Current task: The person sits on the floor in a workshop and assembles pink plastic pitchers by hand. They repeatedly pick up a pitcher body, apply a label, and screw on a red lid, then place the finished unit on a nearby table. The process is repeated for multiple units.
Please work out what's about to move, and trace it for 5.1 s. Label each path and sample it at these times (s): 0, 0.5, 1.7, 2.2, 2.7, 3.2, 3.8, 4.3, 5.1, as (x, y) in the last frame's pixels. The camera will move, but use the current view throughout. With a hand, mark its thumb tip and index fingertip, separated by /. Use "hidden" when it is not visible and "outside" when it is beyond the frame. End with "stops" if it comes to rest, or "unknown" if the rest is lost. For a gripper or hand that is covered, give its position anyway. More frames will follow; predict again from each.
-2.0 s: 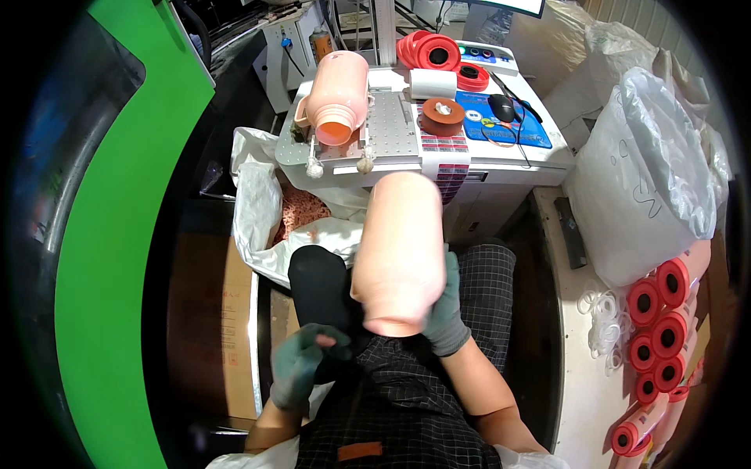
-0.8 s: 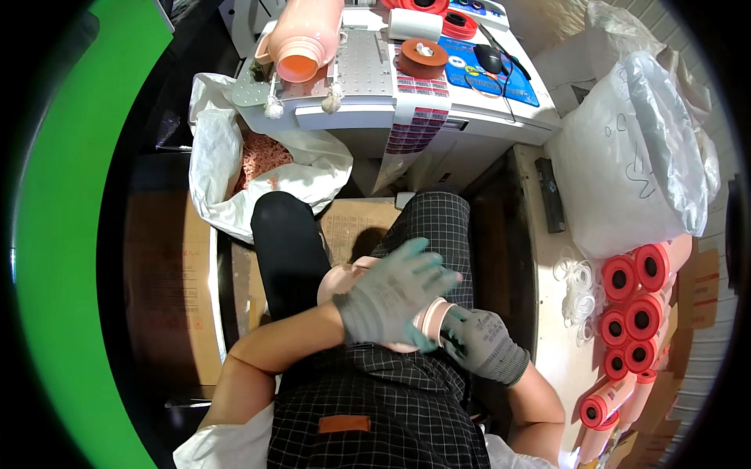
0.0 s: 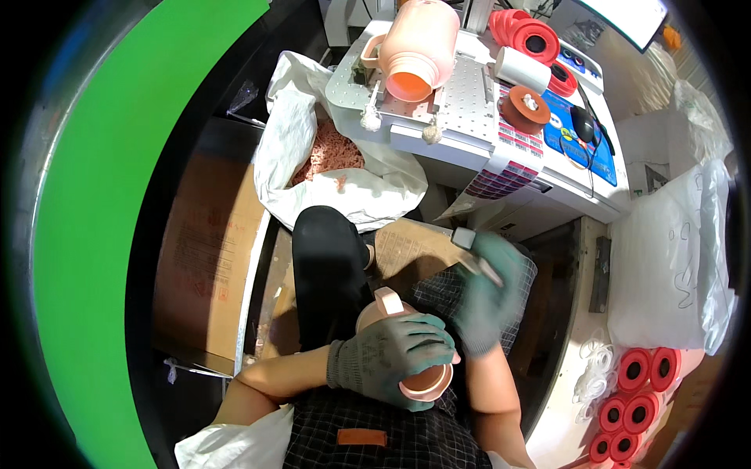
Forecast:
pink plastic pitcher body: (401, 340) (474, 343) (424, 341) (415, 350) (415, 342) (475, 354) (536, 315) stops
left hand: (432, 396)/(452, 354) (435, 368)/(463, 310) (453, 352)/(470, 310) (460, 332)/(463, 299) (446, 316)/(446, 304) (459, 342)/(468, 298) (481, 194)/(473, 181) (486, 186)/(485, 169) (485, 186)/(484, 176)
right hand: (467, 271)/(489, 242) (529, 327)/(531, 324) (448, 354)/(474, 324) (443, 346)/(465, 323) (430, 346)/(452, 341) (493, 380)/(518, 367) (508, 382)/(560, 363) (501, 378)/(558, 362) (494, 378)/(552, 365)

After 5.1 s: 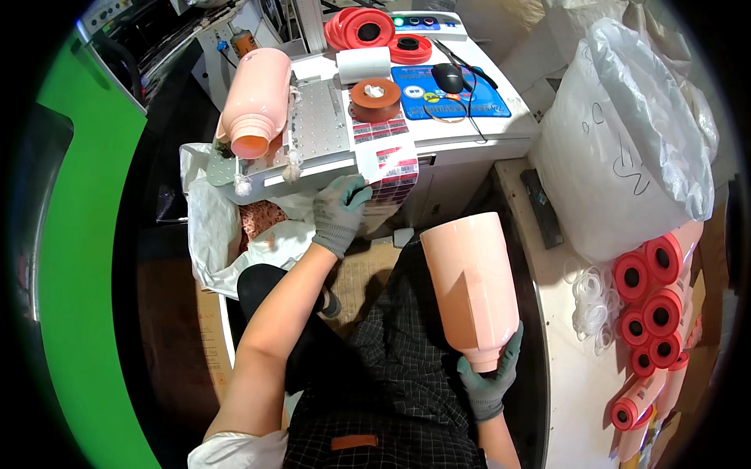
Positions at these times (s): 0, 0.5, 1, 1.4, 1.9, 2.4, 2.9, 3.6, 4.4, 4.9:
pink plastic pitcher body: (472, 288) (466, 290) (462, 289) (466, 198) (274, 89) (278, 81) (260, 98) stops
pink plastic pitcher body: (257, 100) (257, 100) (257, 100) (260, 94) (252, 325) (308, 355) (340, 350) (345, 338) (332, 325) (351, 294)
red screw-on lid: (410, 48) (410, 48) (410, 48) (410, 48) (410, 48) (410, 48) (410, 48) (410, 48) (443, 100) (467, 289)
small red and grey label: (370, 188) (442, 263) (438, 259) (437, 146) hidden hidden hidden hidden hidden hidden
left hand: (367, 190)/(362, 181) (430, 262)/(432, 260) (392, 264)/(371, 246) (264, 161)/(268, 137) (288, 344)/(241, 304) (327, 360)/(303, 310) (305, 344)/(304, 301) (319, 327)/(304, 298) (307, 316)/(292, 295) (267, 299)/(284, 300)
right hand: (466, 360)/(520, 324) (455, 358)/(504, 336) (455, 359)/(502, 335) (477, 290)/(531, 252) (313, 148)/(260, 121) (273, 132)/(250, 117) (513, 302)/(527, 291) (435, 116)/(439, 104) (470, 114)/(482, 109) (473, 298)/(481, 279)

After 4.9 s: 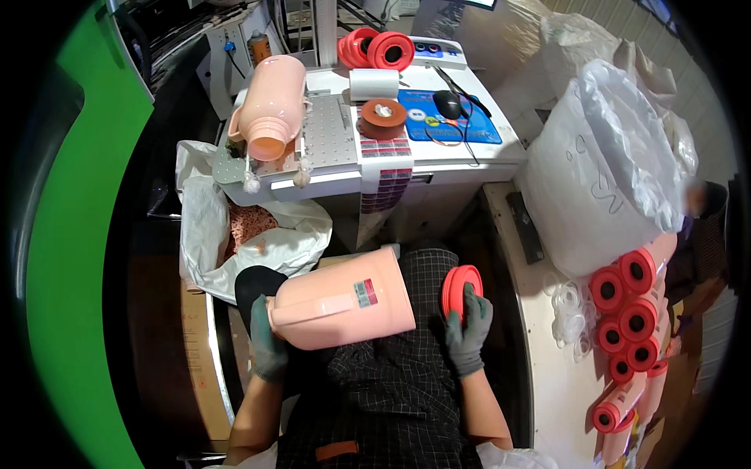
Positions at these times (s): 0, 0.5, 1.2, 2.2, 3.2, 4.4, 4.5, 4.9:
pink plastic pitcher body: (344, 303) (364, 325) (384, 328) (694, 313) (680, 304) stops
red screw-on lid: (461, 294) (442, 312) (478, 304) (679, 342) (666, 344) stops
left hand: (264, 301)/(280, 304) (301, 316)/(314, 312) (293, 341)/(290, 322) (434, 372)/(443, 340) (341, 313)/(327, 291) (331, 257)/(307, 234) (315, 234)/(283, 212) (272, 158)/(275, 138)
right hand: (461, 307)/(469, 289) (430, 344)/(448, 302) (481, 317)/(464, 298) (685, 313)/(690, 307) (430, 301)/(437, 289) stops

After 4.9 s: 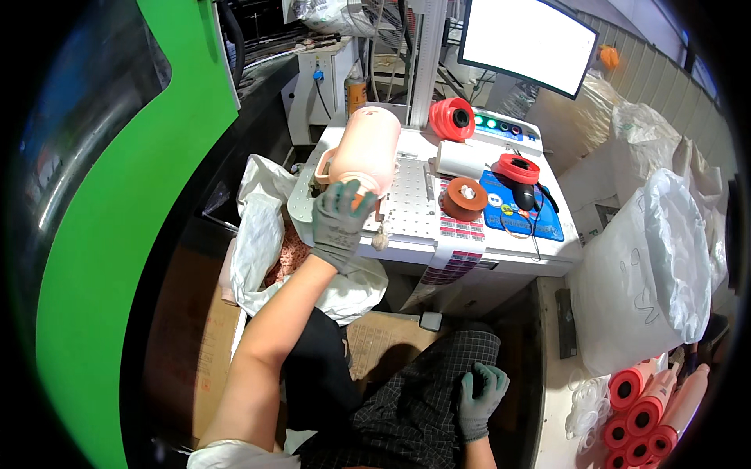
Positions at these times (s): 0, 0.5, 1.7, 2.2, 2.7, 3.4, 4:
pink plastic pitcher body: (365, 152) (335, 290) (380, 355) (419, 385) (412, 392) (430, 396) hidden
red screw-on lid: (518, 168) (518, 168) (492, 392) (491, 387) (489, 396) (503, 409) outside
small red and grey label: hidden hidden (404, 386) (437, 414) (435, 428) hidden hidden
left hand: (359, 209)/(368, 192) (265, 305)/(260, 283) (306, 340)/(316, 338) (364, 393)/(354, 359) (340, 362)/(346, 360) (349, 356)/(356, 350) (441, 428)/(457, 379)
right hand: (468, 377)/(478, 369) (510, 248)/(520, 236) (495, 397)/(505, 384) (474, 412)/(499, 381) (479, 425)/(497, 396) (517, 434)/(524, 393) unknown

